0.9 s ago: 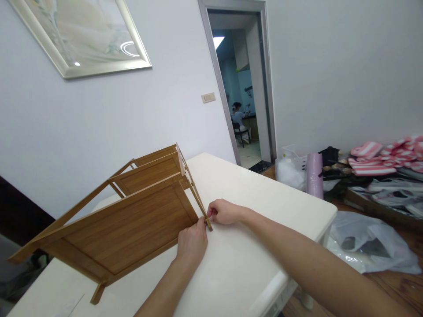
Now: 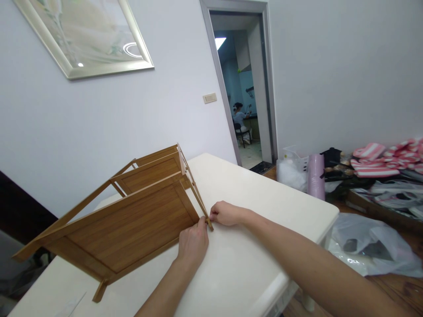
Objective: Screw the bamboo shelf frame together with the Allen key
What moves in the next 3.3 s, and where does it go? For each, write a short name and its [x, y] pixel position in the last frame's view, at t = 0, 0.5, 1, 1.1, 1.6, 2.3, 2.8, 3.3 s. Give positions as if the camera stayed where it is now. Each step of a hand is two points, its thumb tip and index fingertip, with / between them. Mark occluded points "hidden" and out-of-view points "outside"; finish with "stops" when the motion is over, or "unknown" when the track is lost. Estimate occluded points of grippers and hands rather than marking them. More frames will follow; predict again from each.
bamboo shelf frame: [136, 212] [136, 213] [137, 212] [137, 212] [137, 213] [151, 205] [161, 199] [181, 190]
left hand: [202, 224]/[204, 220] [202, 224]/[204, 220] [202, 224]/[204, 220] [202, 224]/[205, 219] [202, 224]/[205, 221] [207, 225]/[210, 224] [121, 261]/[133, 260] [144, 247]/[150, 241]
right hand: [212, 219]/[212, 221] [213, 220]/[211, 222] [213, 220]/[211, 222] [212, 218]/[212, 222] [214, 221]/[212, 222] [208, 205]/[208, 210] [213, 202]/[213, 206] [228, 190]/[227, 191]

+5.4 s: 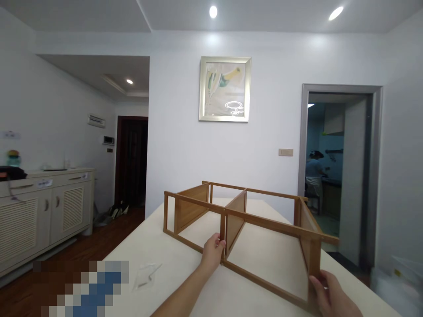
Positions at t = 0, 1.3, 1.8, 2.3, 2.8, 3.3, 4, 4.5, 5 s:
bamboo shelf frame: [237, 231] [252, 236] [258, 240] [254, 242] [250, 239] [253, 244] [258, 244] [257, 243] [253, 243]
silver Allen key: [154, 271] [154, 271] [154, 271] [154, 271] hidden hidden hidden hidden [156, 262]
left hand: [225, 239]/[223, 235] [258, 279]/[258, 257] unknown
right hand: [312, 275]/[314, 274] [347, 276]/[348, 272] [348, 276]/[348, 269] unknown

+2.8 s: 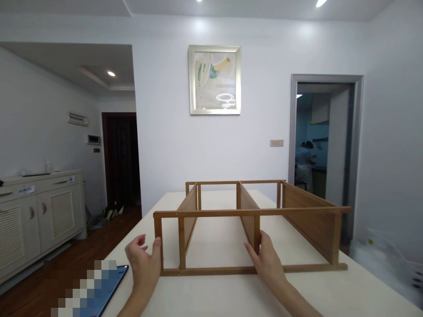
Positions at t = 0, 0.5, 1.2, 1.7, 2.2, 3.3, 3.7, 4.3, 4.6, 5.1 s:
silver Allen key: hidden hidden hidden hidden [157, 257] hidden hidden [261, 230] [260, 227] [270, 233]
left hand: [161, 237]/[151, 235] [163, 245]/[168, 257] [151, 238]/[161, 245] [156, 261]/[153, 266] [153, 257]/[153, 265] unknown
right hand: [250, 243]/[256, 232] [263, 253]/[262, 241] [263, 249]/[263, 242] [262, 248]/[262, 245] [263, 249]/[262, 244] [223, 298]/[223, 292] [235, 284]/[228, 274] [266, 238]/[261, 235] [265, 234]/[260, 235] [274, 240]/[269, 237]

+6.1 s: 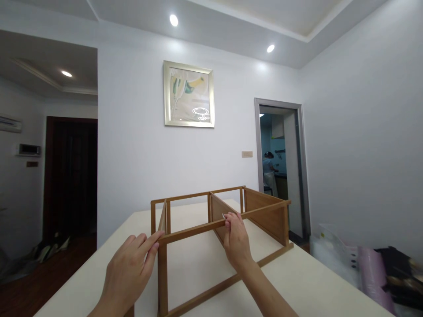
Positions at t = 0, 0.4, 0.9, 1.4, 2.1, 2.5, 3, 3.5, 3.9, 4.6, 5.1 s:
bamboo shelf frame: [223, 238] [225, 240] [216, 236] [212, 237] [211, 236] [212, 236] [213, 236] [215, 237] [215, 243] stops
silver Allen key: [224, 217] [224, 221] [211, 222] [151, 245] [154, 245] [156, 245] [161, 241] [165, 244] [184, 246] [167, 258] [166, 259]
left hand: [156, 243]/[162, 231] [154, 241]/[160, 229] [150, 246]/[158, 231] [151, 244]/[150, 237] [151, 242]/[149, 237] [153, 242]/[150, 238] [153, 246]/[160, 227] [161, 246]/[170, 232] [162, 255]/[172, 240] [164, 258]/[174, 241] [167, 256]/[176, 240]
right hand: [228, 223]/[223, 218] [229, 227]/[223, 223] [216, 230]/[210, 225] [163, 244]/[154, 244] [166, 245]/[158, 244] [168, 242]/[159, 243] [175, 239]/[164, 240] [178, 245]/[168, 244] [184, 257]/[180, 246] [182, 271]/[168, 263] [179, 283]/[163, 267]

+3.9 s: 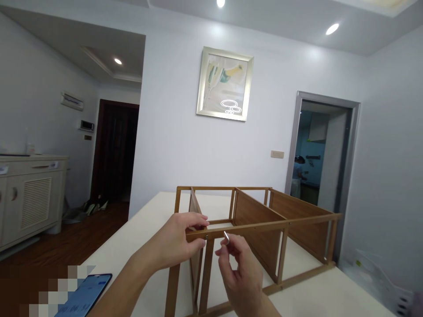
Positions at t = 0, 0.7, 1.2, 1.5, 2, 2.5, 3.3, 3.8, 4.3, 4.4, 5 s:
silver Allen key: [226, 236] [213, 244] [212, 245] stops
right hand: [226, 247]/[224, 235] [226, 261]/[217, 249] [226, 272]/[213, 253] [215, 282]/[205, 258] [222, 278]/[209, 254] [216, 271]/[209, 250] [214, 271]/[209, 255] [217, 262]/[212, 250] [224, 267]/[216, 252] [226, 268]/[216, 253] [221, 259]/[223, 266]

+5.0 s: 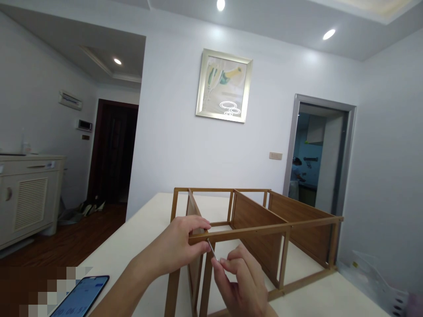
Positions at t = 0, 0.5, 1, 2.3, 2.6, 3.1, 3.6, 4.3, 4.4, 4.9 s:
left hand: [206, 244]/[214, 228] [206, 243]/[214, 228] [203, 246]/[214, 228] [205, 247]/[214, 229] [206, 246]/[213, 230] [204, 247]/[213, 230] [204, 246]/[213, 230] [205, 246]/[213, 237] stops
right hand: [219, 260]/[221, 268] [220, 268]/[212, 261] [225, 268]/[210, 257] [224, 270]/[210, 252] [227, 268]/[210, 255] [221, 260]/[219, 265] [217, 260]/[223, 266] [217, 259]/[220, 271] [216, 259]/[221, 274] [216, 260]/[214, 258]

